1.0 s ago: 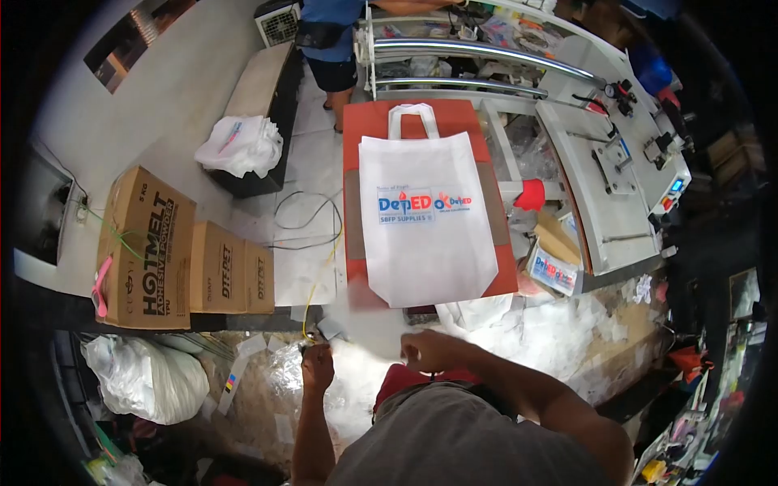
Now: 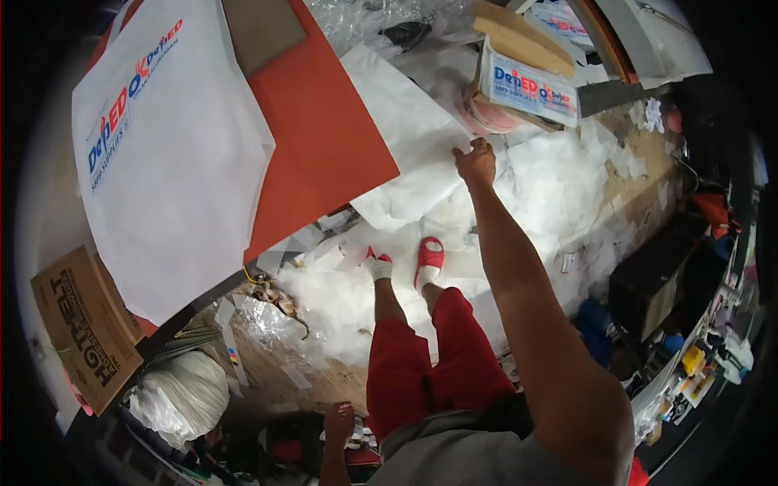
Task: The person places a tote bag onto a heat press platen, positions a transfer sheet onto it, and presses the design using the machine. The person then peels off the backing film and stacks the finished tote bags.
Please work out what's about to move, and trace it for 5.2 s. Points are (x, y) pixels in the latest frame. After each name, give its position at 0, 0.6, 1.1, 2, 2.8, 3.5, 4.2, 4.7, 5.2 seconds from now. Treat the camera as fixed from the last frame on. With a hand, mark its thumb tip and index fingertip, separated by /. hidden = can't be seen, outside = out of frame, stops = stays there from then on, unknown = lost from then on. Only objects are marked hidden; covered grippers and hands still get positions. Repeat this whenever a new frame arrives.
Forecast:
translucent white cover sheet: hidden hidden hidden (456, 328) (440, 366) (468, 387) (450, 391) (421, 378) (476, 416)
left hand: (349, 405)/(347, 403) (377, 383)/(374, 379) (378, 378)/(376, 374) (411, 324)/(401, 311) (385, 394)/(381, 363) (424, 451)/(431, 415) (408, 438)/(407, 411) (377, 367)/(367, 352) (380, 425)/(359, 382)
right hand: (454, 148)/(474, 138) (451, 144)/(469, 131) (453, 141)/(469, 132) (516, 340)/(499, 329) (557, 381)/(535, 358) (532, 356)/(514, 340) (525, 372)/(516, 334) (482, 459)/(481, 423) (548, 414)/(530, 382)

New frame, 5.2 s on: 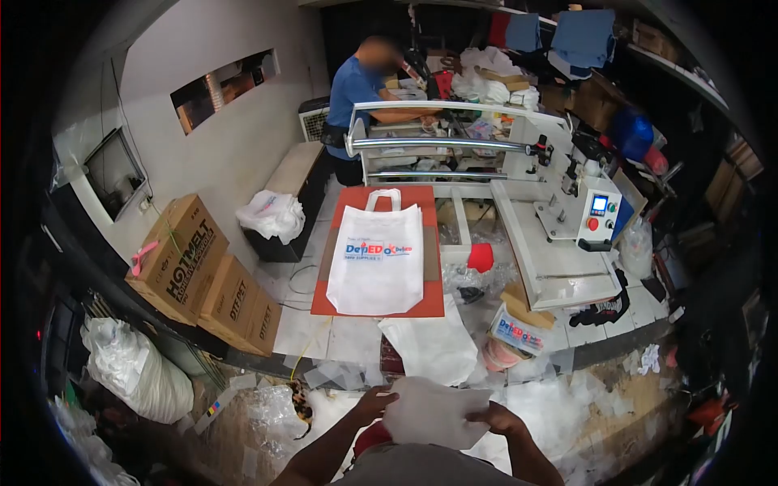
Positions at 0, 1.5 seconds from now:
translucent white cover sheet: (435, 414) (376, 259)
left hand: (396, 393)/(391, 386) (335, 270)/(336, 255)
right hand: (469, 411)/(464, 403) (416, 256)/(415, 248)

